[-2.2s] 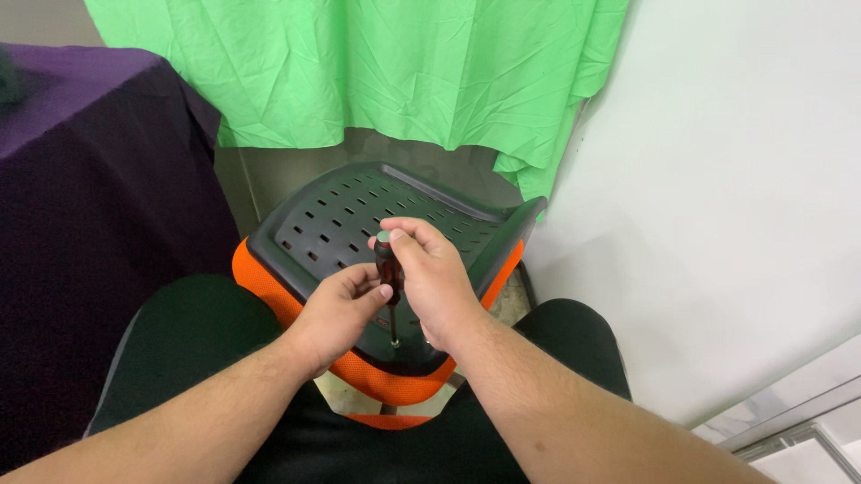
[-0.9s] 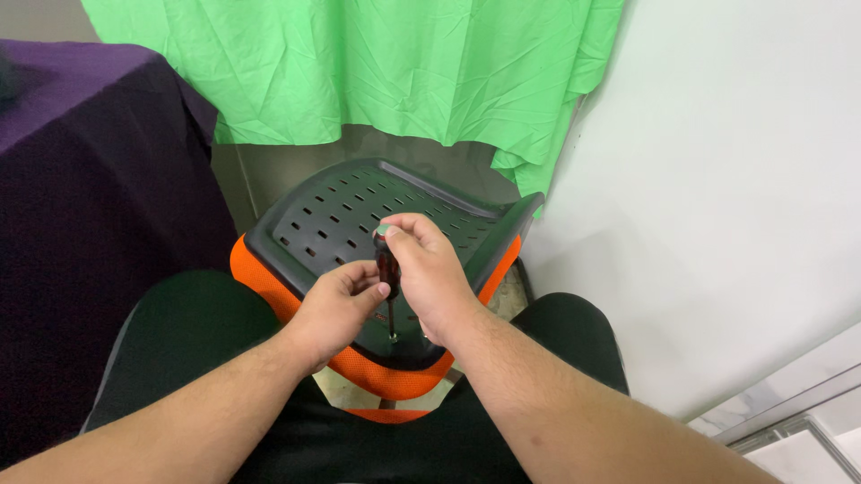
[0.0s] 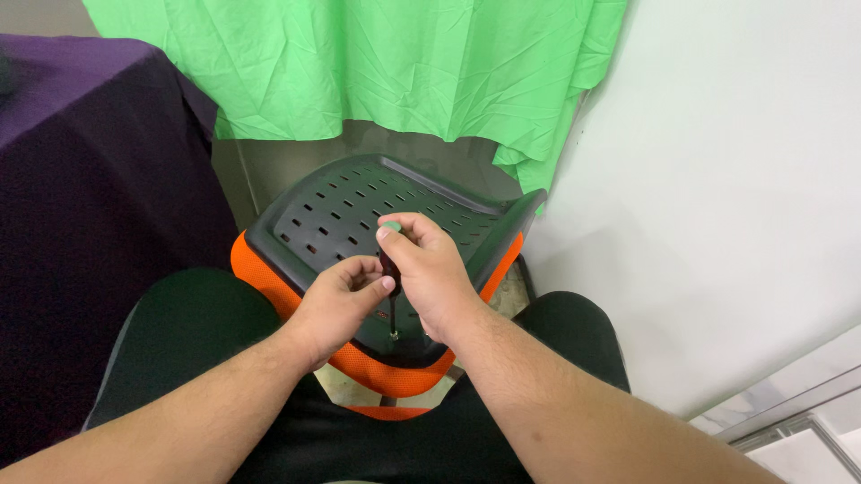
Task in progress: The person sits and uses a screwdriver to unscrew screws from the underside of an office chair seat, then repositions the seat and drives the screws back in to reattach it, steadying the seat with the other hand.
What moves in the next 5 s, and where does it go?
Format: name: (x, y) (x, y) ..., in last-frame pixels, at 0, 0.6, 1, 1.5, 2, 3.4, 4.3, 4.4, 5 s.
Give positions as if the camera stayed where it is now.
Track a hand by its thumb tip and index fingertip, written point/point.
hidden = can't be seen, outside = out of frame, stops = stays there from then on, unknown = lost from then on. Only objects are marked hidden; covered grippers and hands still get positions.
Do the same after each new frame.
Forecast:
right hand: (384, 231)/(377, 225) (397, 227)/(385, 221) (383, 229)/(374, 226) (389, 232)/(378, 222) (393, 231)/(375, 219) (396, 229)/(381, 213) (390, 233)/(378, 219) (388, 233)/(376, 216) (398, 223)/(382, 208)

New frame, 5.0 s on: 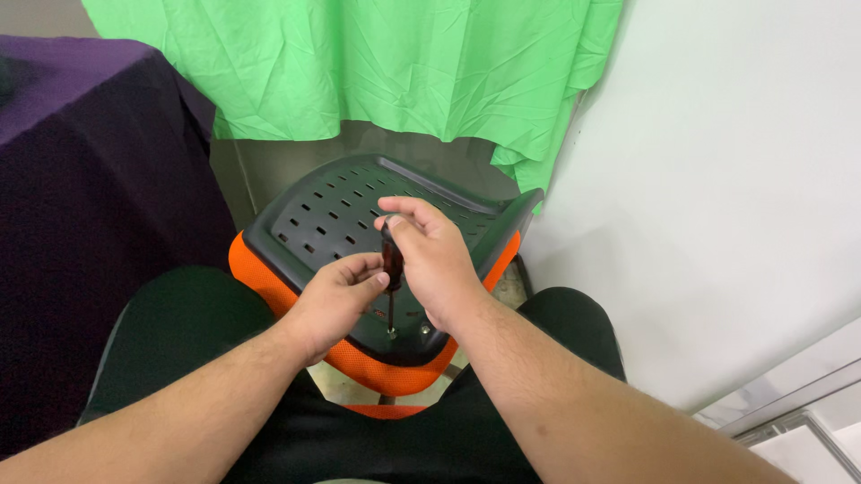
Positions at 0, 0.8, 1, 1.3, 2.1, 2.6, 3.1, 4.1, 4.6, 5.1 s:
dark red-handled screwdriver: (391, 266) (366, 276) (364, 279) (365, 280) (382, 269) stops
left hand: (386, 278)/(399, 266) (378, 342)/(378, 335) (380, 345)/(380, 337) (385, 346)/(386, 337) (377, 278)/(392, 262) stops
right hand: (395, 221)/(379, 205) (354, 245)/(344, 217) (352, 242)/(335, 220) (349, 240)/(333, 218) (383, 223)/(362, 216) (382, 230)/(371, 219) (385, 220)/(372, 217) (382, 226)/(372, 221) (390, 220)/(372, 219) (381, 224)/(371, 218)

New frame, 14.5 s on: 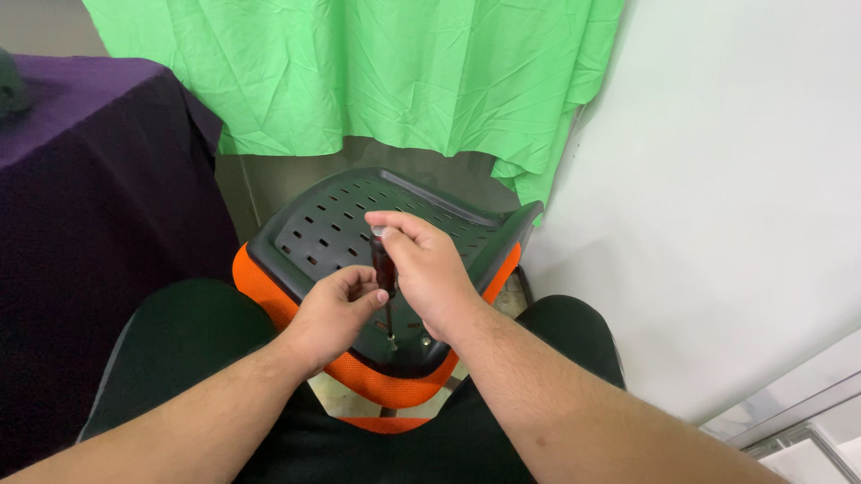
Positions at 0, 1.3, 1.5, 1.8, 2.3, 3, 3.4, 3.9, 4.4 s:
left hand: (384, 292)/(390, 280) (382, 344)/(381, 341) (384, 346)/(387, 339) (385, 348)/(383, 344) (390, 347)/(385, 341) (383, 346)/(387, 336) (387, 346)/(368, 345) (383, 289)/(396, 285) (382, 286)/(395, 277)
right hand: (388, 233)/(367, 222) (373, 239)/(355, 208) (360, 244)/(352, 215) (361, 246)/(351, 211) (355, 244)/(354, 210) (376, 235)/(360, 209) (365, 238)/(355, 208) (374, 237)/(364, 218) (385, 229)/(369, 213)

